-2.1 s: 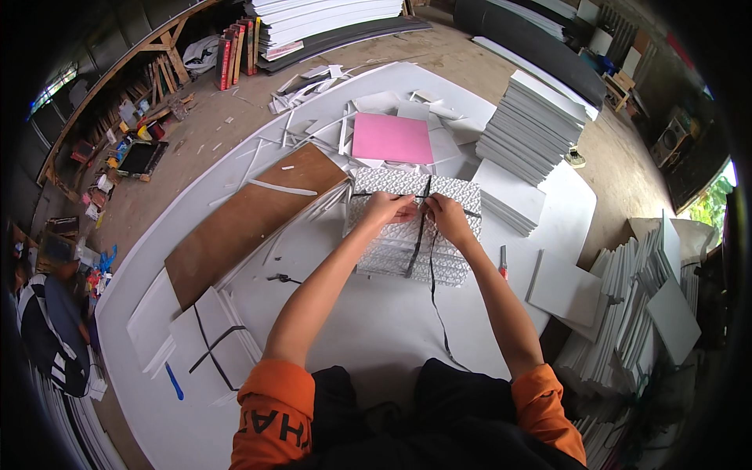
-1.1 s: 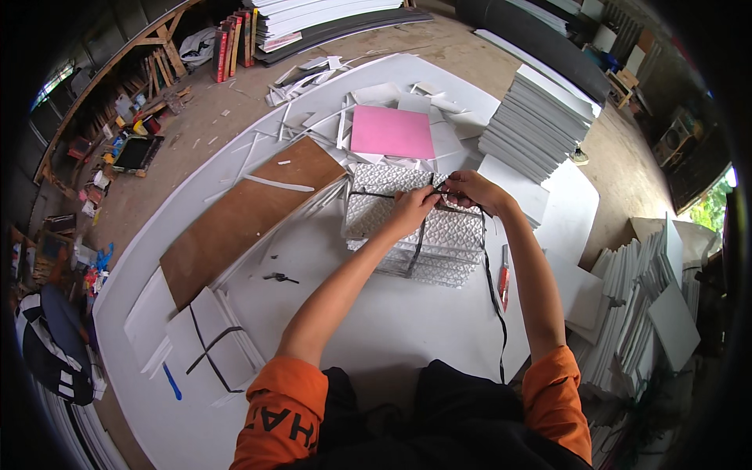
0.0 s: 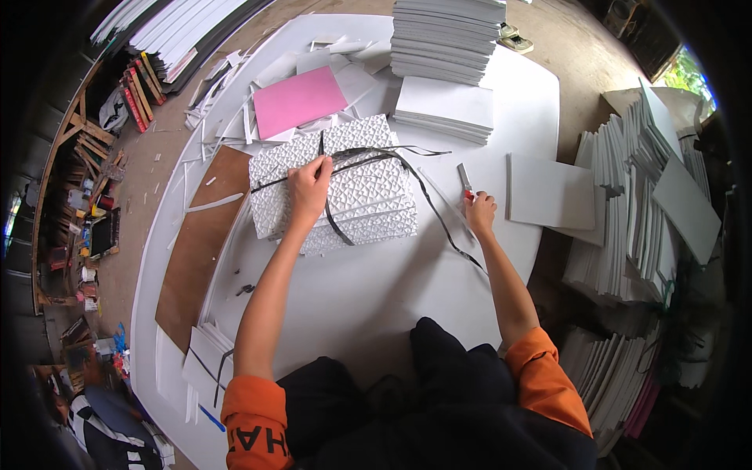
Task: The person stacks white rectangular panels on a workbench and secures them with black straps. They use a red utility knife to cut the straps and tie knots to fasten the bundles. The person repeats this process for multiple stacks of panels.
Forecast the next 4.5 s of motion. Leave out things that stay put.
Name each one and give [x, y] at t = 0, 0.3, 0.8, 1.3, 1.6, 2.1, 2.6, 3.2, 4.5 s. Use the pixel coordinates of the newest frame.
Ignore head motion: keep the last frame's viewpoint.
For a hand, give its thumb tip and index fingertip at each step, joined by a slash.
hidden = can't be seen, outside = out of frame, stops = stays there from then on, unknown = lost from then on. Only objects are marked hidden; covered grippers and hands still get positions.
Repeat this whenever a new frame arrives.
black binding strap: [327, 168] [329, 166] [331, 161] [337, 147] [323, 136] [323, 151] [331, 150] [328, 164] [320, 178]
red utility knife: [469, 194] [474, 196] [352, 189] [236, 172] [229, 205] [234, 163] [299, 143] [456, 142] [461, 203]
left hand: [331, 158]/[326, 172] [330, 153]/[327, 169] [322, 141]/[328, 155] [332, 142]/[341, 145] [313, 126]/[326, 138] [306, 128]/[314, 146] [315, 129]/[332, 147] [306, 137]/[324, 156] [285, 144]/[302, 165]
right hand: [467, 200]/[480, 195] [473, 193]/[484, 188] [420, 168]/[395, 126] [352, 123]/[329, 102] [311, 112]/[299, 97] [322, 116]/[312, 102] [342, 115]/[357, 111] [434, 90]/[450, 104] [451, 198]/[463, 195]

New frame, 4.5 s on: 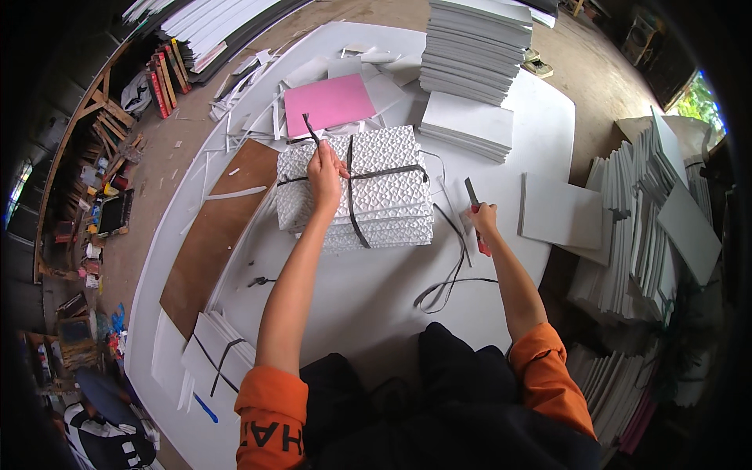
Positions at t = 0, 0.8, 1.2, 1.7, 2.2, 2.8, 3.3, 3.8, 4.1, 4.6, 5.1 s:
black binding strap: [350, 177] [350, 147] [350, 152] [356, 146] [359, 159] [356, 157] [345, 166] [363, 163] stops
red utility knife: [477, 215] [423, 210] stops
left hand: [321, 141]/[334, 163] [319, 131]/[337, 140] [359, 137]/[349, 151] [361, 168]/[349, 163] [354, 159]/[346, 165] [326, 133]/[329, 140] [323, 140]/[317, 161] [343, 156]/[357, 162] [352, 165]/[348, 163] [366, 163]/[364, 164] [356, 159]/[359, 162]
right hand: [467, 211]/[478, 209] [360, 150]/[363, 142] [411, 80]/[404, 90] [389, 139]/[393, 136] [367, 163]/[365, 156] [380, 143]/[377, 131] [344, 164]/[345, 170] [367, 144]/[368, 151] [377, 141]/[371, 150] [377, 143]/[372, 151] [369, 154]/[374, 150]

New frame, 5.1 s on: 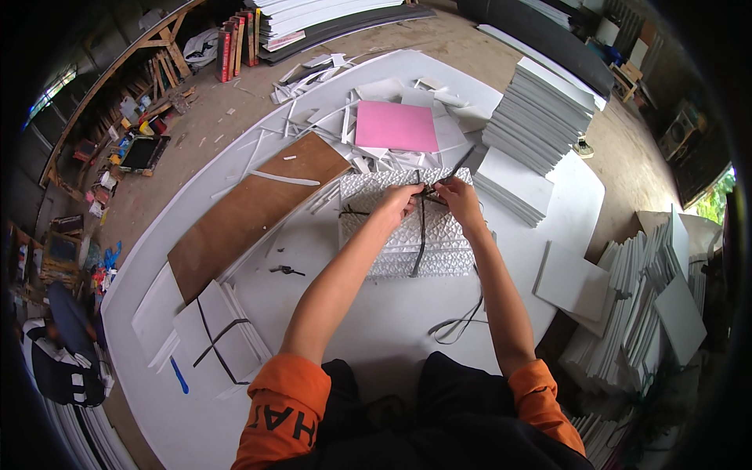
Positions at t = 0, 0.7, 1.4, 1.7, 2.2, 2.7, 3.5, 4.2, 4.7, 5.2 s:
stack of white textured panels: [411, 223] [411, 223] [411, 223] [411, 223] [411, 223] [411, 223] [411, 223] [411, 223] [411, 223] [409, 208]
left hand: [423, 186]/[424, 189] [420, 187]/[421, 187] [429, 204]/[426, 189] [427, 194]/[422, 190] [422, 185]/[418, 177] [420, 179]/[415, 177] [421, 194]/[416, 186] [410, 175]/[414, 177] [377, 187]/[374, 184] [410, 182]/[397, 196]
right hand: [436, 186]/[439, 183] [432, 181]/[433, 182] [443, 180]/[442, 180] [438, 170]/[432, 169] [430, 184]/[431, 180] [429, 185]/[430, 183] [430, 187]/[432, 181] [424, 179]/[419, 184] [438, 208]/[445, 222] [431, 187]/[434, 211]

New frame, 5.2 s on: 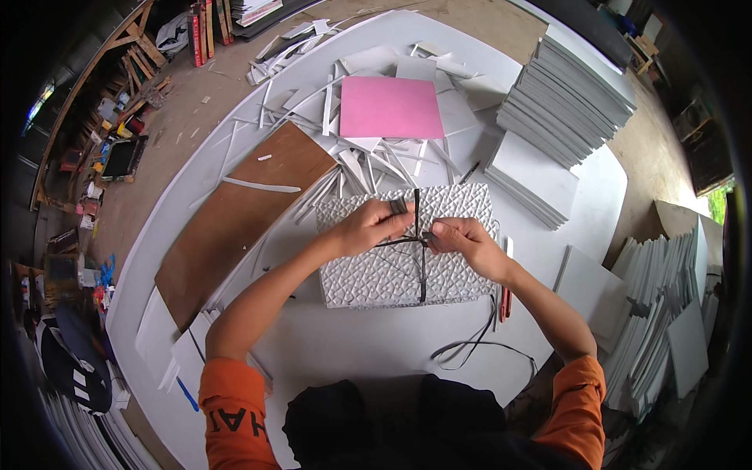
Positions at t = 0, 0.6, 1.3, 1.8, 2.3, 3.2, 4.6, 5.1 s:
left hand: [409, 215]/[391, 232] [396, 261]/[379, 256] [401, 253]/[390, 253] [406, 268]/[404, 253] [384, 245]/[380, 232] [413, 229]/[409, 231] [411, 241]/[409, 230] [395, 246]/[394, 237]
right hand: [437, 224]/[440, 252] [451, 243]/[452, 268] [442, 226]/[442, 253] [443, 235]/[447, 259] [442, 227]/[443, 247] [422, 218]/[412, 207] [430, 238]/[431, 231] [432, 241]/[435, 233]

